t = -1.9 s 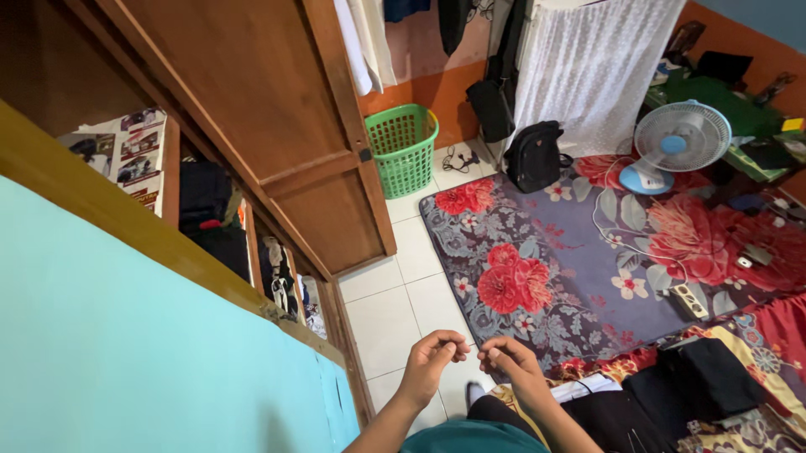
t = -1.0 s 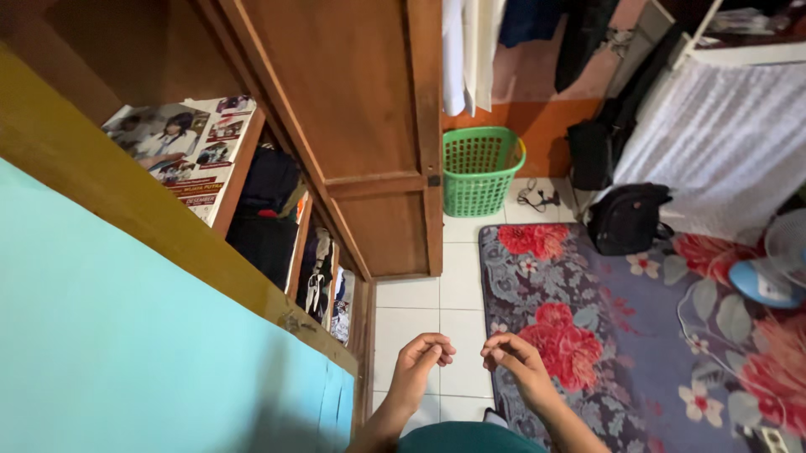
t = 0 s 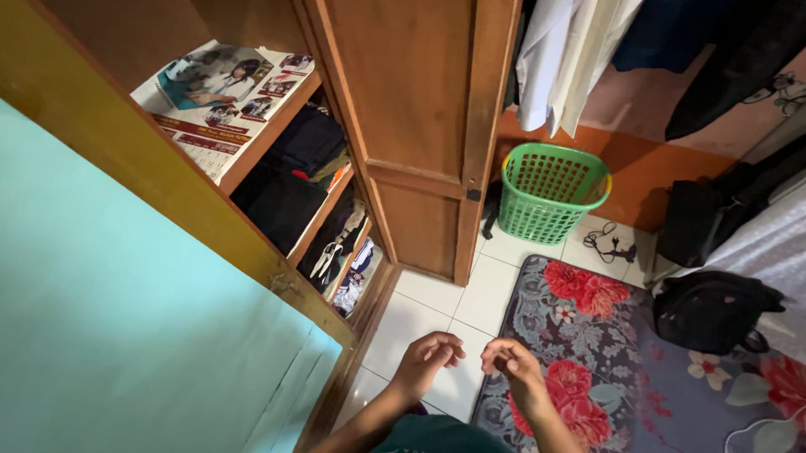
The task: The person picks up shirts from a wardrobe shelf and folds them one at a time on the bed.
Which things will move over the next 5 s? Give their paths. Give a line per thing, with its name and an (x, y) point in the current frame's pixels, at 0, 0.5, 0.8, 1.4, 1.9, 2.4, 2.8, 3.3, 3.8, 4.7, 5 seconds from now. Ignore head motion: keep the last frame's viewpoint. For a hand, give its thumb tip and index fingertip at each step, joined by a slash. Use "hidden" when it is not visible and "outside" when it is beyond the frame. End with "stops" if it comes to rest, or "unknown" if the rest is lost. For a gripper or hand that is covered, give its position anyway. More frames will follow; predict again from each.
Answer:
left hand: (450, 349)/(460, 346) (457, 324)/(467, 321) (444, 290)/(454, 288) (393, 242)/(400, 237) (365, 235)/(372, 232) (375, 215)/(380, 208) (386, 221)/(387, 210) (377, 228)/(377, 218) (347, 238)/(347, 229) (373, 236)/(373, 228) (360, 240)/(361, 231)
right hand: (511, 360)/(490, 349) (502, 332)/(485, 325) (486, 298)/(473, 293) (429, 244)/(419, 244) (411, 230)/(404, 235) (412, 204)/(409, 212) (415, 198)/(412, 207) (403, 203)/(399, 211) (371, 205)/(367, 210) (392, 209)/(388, 213) (379, 207)/(374, 211)

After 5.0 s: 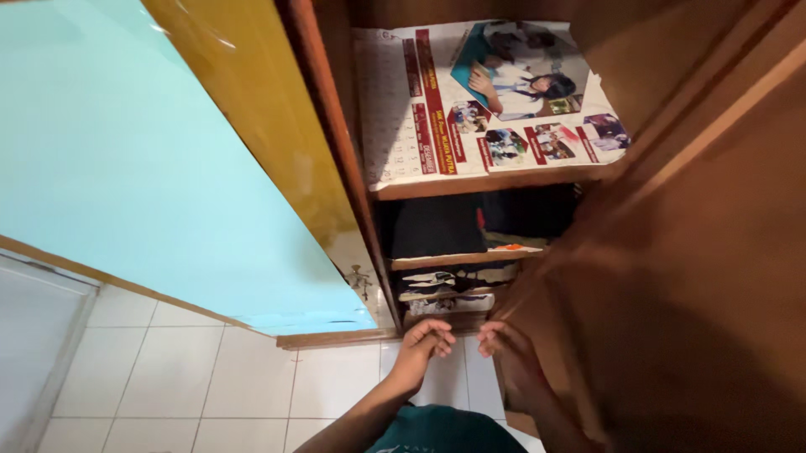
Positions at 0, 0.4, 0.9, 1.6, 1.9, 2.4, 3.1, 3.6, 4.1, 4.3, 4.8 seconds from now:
folded black collared shirt: (437, 225) (437, 225) (437, 225) (437, 225) (437, 225) (437, 228) (438, 251) (439, 260) (444, 269) (440, 264) (439, 261)
left hand: (438, 335)/(448, 330) (402, 328)/(412, 320) (399, 316)/(403, 298) (409, 263)/(401, 249) (401, 252)/(397, 237) (411, 255)/(411, 245) (410, 291)/(409, 268) (411, 280)/(405, 268) (420, 284)/(415, 263) (418, 270)/(415, 261) (417, 269)/(418, 259)
right hand: (488, 335)/(482, 330) (453, 309)/(445, 310) (450, 285)/(449, 272) (476, 253)/(475, 239) (474, 246)/(472, 231) (478, 255)/(472, 243) (485, 280)/(483, 261) (474, 263)/(469, 256) (477, 265)/(482, 248) (469, 265)/(464, 249) (472, 252)/(464, 231)

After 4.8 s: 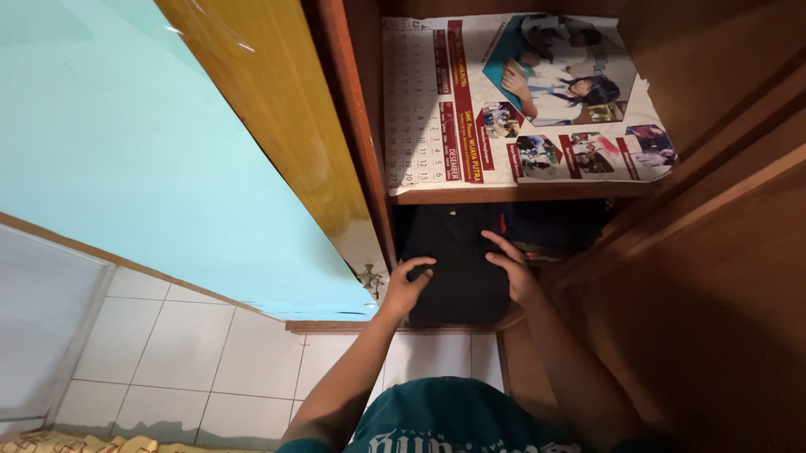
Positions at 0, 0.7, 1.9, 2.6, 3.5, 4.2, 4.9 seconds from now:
folded black collared shirt: (455, 266) (459, 273) (461, 275) (447, 302) (440, 399) (404, 452) outside
left hand: (431, 271)/(433, 261) (434, 269)/(437, 252) (434, 280)/(432, 248) (416, 305)/(419, 272) (403, 406)/(398, 372) outside/(359, 439) outside
right hand: (489, 258)/(483, 236) (488, 258)/(478, 245) (490, 275)/(488, 243) (473, 311)/(488, 271) (468, 398)/(464, 357) (434, 440)/(422, 397) outside

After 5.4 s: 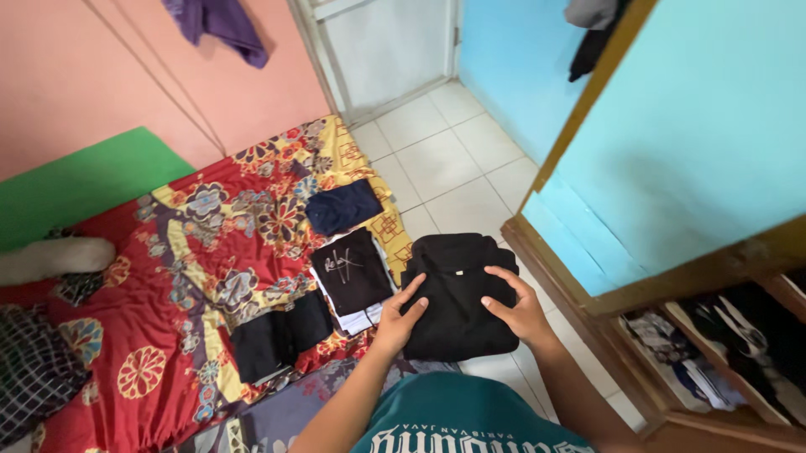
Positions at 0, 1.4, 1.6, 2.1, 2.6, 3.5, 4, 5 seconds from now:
folded black collared shirt: (457, 298) (521, 266) (546, 262) (576, 266) (559, 246) (466, 178) (457, 172) (469, 128)
left hand: (427, 302)/(424, 277) (491, 273)/(483, 250) (519, 270)/(509, 247) (551, 276)/(538, 254) (534, 256)/(523, 236) (442, 188)/(436, 174) (435, 180)/(429, 168) (455, 141)/(442, 132)
right hand: (483, 301)/(485, 271) (545, 260)/(542, 235) (570, 256)/(566, 231) (599, 256)/(591, 234) (580, 240)/(573, 219) (484, 172)/(481, 156) (475, 164)/(472, 151) (481, 117)/(472, 106)

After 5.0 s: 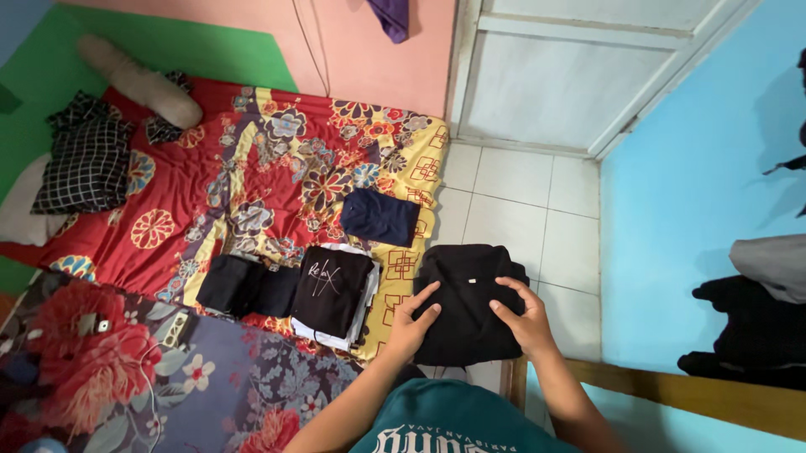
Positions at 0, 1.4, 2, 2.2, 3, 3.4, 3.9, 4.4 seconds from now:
folded black collared shirt: (469, 306) (366, 283) (402, 229) (418, 222) (408, 213) (369, 228) (365, 226) (398, 157)
left hand: (439, 309)/(439, 286) (340, 300)/(333, 279) (384, 249)/(371, 233) (402, 241)/(388, 227) (399, 235)/(382, 224) (358, 252)/(340, 241) (354, 250)/(335, 242) (391, 177)/(372, 172)
right hand: (492, 304)/(495, 282) (393, 277)/(380, 255) (428, 218)/(410, 200) (440, 209)/(421, 191) (427, 197)/(405, 184) (388, 212)/(361, 196) (377, 210)/(347, 194) (411, 145)/(382, 132)

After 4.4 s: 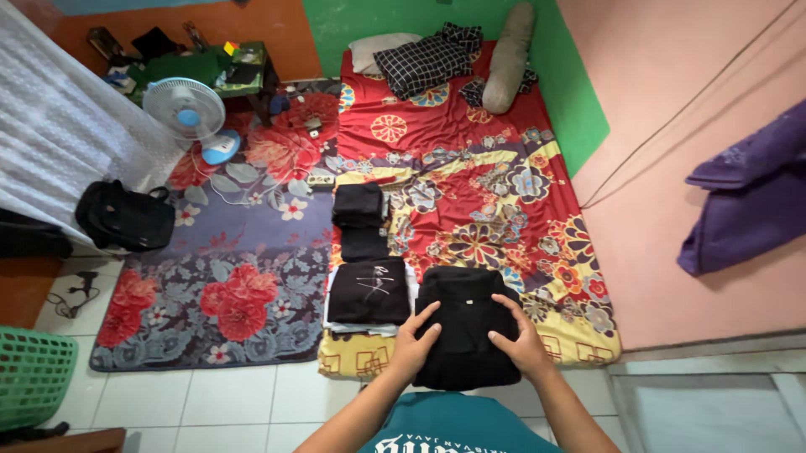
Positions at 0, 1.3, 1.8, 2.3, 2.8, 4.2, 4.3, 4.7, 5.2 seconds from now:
folded black collared shirt: (467, 327) (501, 345) (481, 330) (469, 311) (466, 306) (466, 313) (466, 315) (465, 312) (467, 308)
left hand: (439, 328)/(439, 304) (483, 352)/(479, 335) (465, 342)/(463, 327) (452, 313)/(447, 308) (451, 295)/(439, 284) (450, 321)/(444, 322) (447, 328)/(444, 333) (446, 314)/(440, 317) (444, 303)/(439, 304)
right hand: (489, 337)/(493, 298) (512, 357)/(511, 335) (490, 341)/(490, 324) (479, 313)/(480, 297) (480, 303)/(486, 280) (486, 329)/(494, 330) (489, 341)/(497, 344) (489, 339)/(497, 335) (485, 307)/(492, 302)

